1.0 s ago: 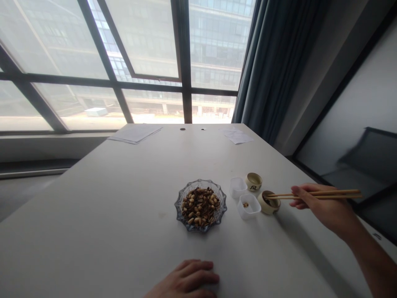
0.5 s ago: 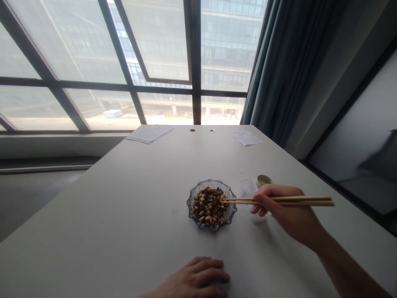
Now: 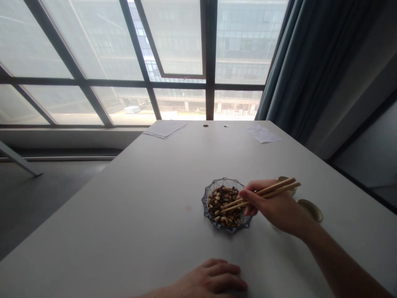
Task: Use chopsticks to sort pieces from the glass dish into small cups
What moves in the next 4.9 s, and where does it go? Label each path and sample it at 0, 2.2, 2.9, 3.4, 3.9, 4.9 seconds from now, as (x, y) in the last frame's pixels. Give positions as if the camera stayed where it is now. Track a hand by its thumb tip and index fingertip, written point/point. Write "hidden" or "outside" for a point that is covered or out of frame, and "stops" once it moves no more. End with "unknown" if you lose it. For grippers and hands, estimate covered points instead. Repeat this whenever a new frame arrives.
pair of wooden chopsticks: (261, 196) (340, 174) (260, 210) (283, 204) (370, 185) (365, 175)
right hand: (236, 194)/(242, 206) (295, 169)/(297, 180) (237, 216)/(245, 225) (254, 205)/(262, 219) (325, 182)/(330, 190) (326, 164)/(326, 169)

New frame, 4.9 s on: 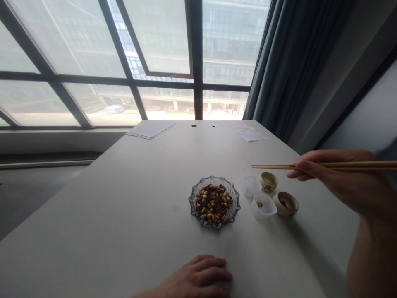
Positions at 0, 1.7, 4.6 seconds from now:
pair of wooden chopsticks: (325, 166) (251, 212) (342, 210)
right hand: (296, 158)/(297, 163) (247, 197)/(245, 208) (350, 200)/(337, 205)

